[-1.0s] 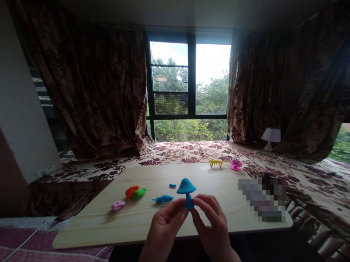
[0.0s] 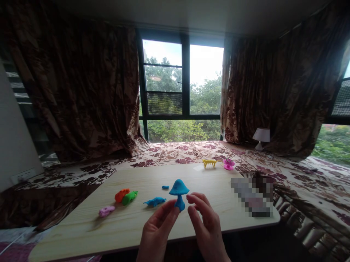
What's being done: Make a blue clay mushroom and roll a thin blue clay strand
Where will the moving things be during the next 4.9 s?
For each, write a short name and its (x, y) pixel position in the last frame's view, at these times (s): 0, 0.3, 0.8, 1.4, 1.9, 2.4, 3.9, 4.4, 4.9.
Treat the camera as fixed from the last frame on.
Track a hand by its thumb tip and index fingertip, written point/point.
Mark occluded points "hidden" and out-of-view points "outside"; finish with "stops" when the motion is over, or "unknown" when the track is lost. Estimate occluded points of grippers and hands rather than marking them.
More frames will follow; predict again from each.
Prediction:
left hand: (180, 208)/(177, 201) (181, 209)/(180, 203) (179, 209)/(186, 206) (178, 209)/(183, 206) (179, 210)/(174, 202) (179, 211)/(172, 204) (175, 208)/(169, 202) (178, 208)/(172, 202) (178, 208)/(174, 202)
right hand: (192, 207)/(188, 197) (189, 203)/(182, 199) (188, 204)/(179, 202) (190, 206)/(182, 203) (184, 205)/(180, 198) (199, 199)/(192, 190) (201, 190)/(196, 182) (179, 202)/(172, 200) (179, 202)/(174, 199)

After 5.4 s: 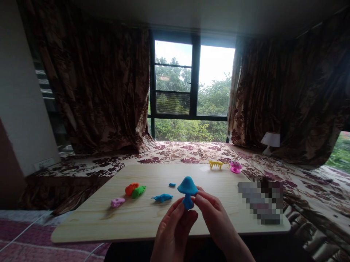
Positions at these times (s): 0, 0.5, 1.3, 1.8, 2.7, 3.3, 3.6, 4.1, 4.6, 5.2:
blue clay mushroom: (188, 191) (190, 193) (191, 193) (189, 192) (190, 192) (192, 195) (184, 191) (187, 198) (180, 192) (182, 194)
left hand: (185, 204)/(185, 198) (187, 205)/(190, 200) (186, 205)/(188, 200) (185, 205)/(189, 199) (187, 206)/(192, 201) (188, 206)/(194, 201) (183, 207)/(186, 202) (183, 210)/(182, 199) (177, 210)/(179, 200) (180, 210)/(176, 200)
right hand: (195, 197)/(187, 194) (191, 200)/(185, 202) (191, 199)/(184, 196) (191, 199)/(185, 204) (189, 201)/(185, 203) (192, 203)/(184, 197) (207, 199)/(205, 179) (197, 206)/(183, 185) (203, 204)/(195, 178) (184, 201)/(179, 198)

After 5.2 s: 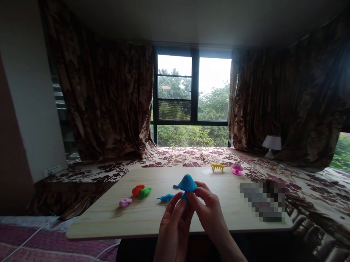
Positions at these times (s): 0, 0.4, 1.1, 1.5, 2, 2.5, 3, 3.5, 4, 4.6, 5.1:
blue clay mushroom: (187, 186) (189, 186) (192, 189) (191, 188) (194, 189) (196, 190) (193, 190) (194, 190) (196, 191) (186, 186) (191, 190)
left hand: (186, 201)/(181, 193) (185, 201)/(183, 194) (188, 203)/(186, 195) (189, 203)/(191, 196) (190, 204)/(192, 197) (190, 205)/(194, 198) (189, 205)/(186, 197) (190, 206)/(184, 198) (193, 209)/(185, 200) (184, 201)/(186, 192) (186, 202)/(186, 194)
right hand: (189, 192)/(184, 190) (192, 191)/(185, 189) (193, 193)/(185, 193) (195, 196)/(189, 194) (195, 198)/(189, 191) (196, 197)/(189, 191) (196, 196)/(188, 195) (191, 196)/(186, 194) stops

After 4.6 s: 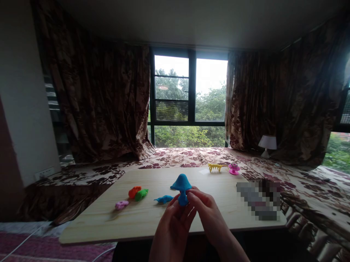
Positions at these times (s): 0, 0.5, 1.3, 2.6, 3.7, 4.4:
blue clay mushroom: (182, 187) (186, 190) (185, 192) (186, 200) (193, 195) (189, 197)
left hand: (180, 201)/(182, 193) (182, 203)/(182, 195) (183, 204)/(188, 197) (186, 206)/(189, 207) (186, 213)/(190, 209) (178, 199)/(178, 195)
right hand: (188, 193)/(180, 192) (187, 195)/(179, 195) (187, 201)/(180, 202) (192, 212)/(187, 208) (203, 200)/(200, 192) (196, 201)/(192, 199)

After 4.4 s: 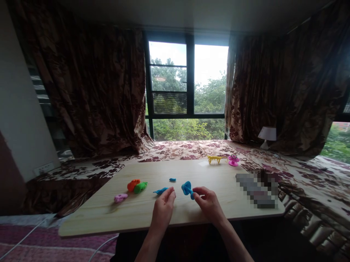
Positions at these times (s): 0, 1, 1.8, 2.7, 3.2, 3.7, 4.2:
blue clay mushroom: (188, 189) (189, 194) (187, 185) (181, 183) (183, 185) stops
left hand: (176, 192)/(176, 187) (183, 194)/(185, 186) (189, 198)/(183, 189) (179, 194)/(178, 188) (179, 194)/(181, 188) (181, 197)/(182, 190) (178, 196)/(183, 191)
right hand: (194, 192)/(191, 191) (192, 198)/(189, 195) (187, 189)/(185, 186) (188, 200)/(186, 190) (193, 200)/(186, 194) (194, 202)/(187, 195) (193, 204)/(188, 197)

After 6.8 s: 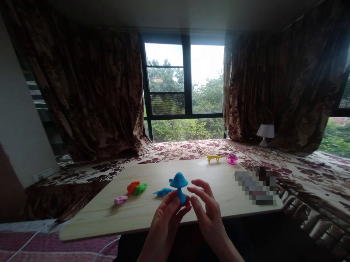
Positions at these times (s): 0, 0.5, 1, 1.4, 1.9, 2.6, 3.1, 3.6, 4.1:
blue clay mushroom: (179, 186) (186, 187) (182, 188) (181, 189) (184, 192) (181, 191) (186, 196) (187, 194) (182, 193)
left hand: (178, 198)/(180, 190) (182, 199)/(185, 191) (182, 199)/(183, 193) (181, 199)/(182, 194) (182, 201)/(182, 195) (182, 200)/(183, 196) (184, 203)/(184, 198) (184, 202)/(184, 198) (178, 199)/(181, 198)
right hand: (195, 199)/(188, 191) (191, 194)/(183, 192) (192, 194)/(184, 190) (194, 192)/(192, 202) (189, 197)/(190, 210) (192, 194)/(189, 208) (189, 198)/(190, 212) (189, 198)/(188, 211) (188, 208)/(184, 198)

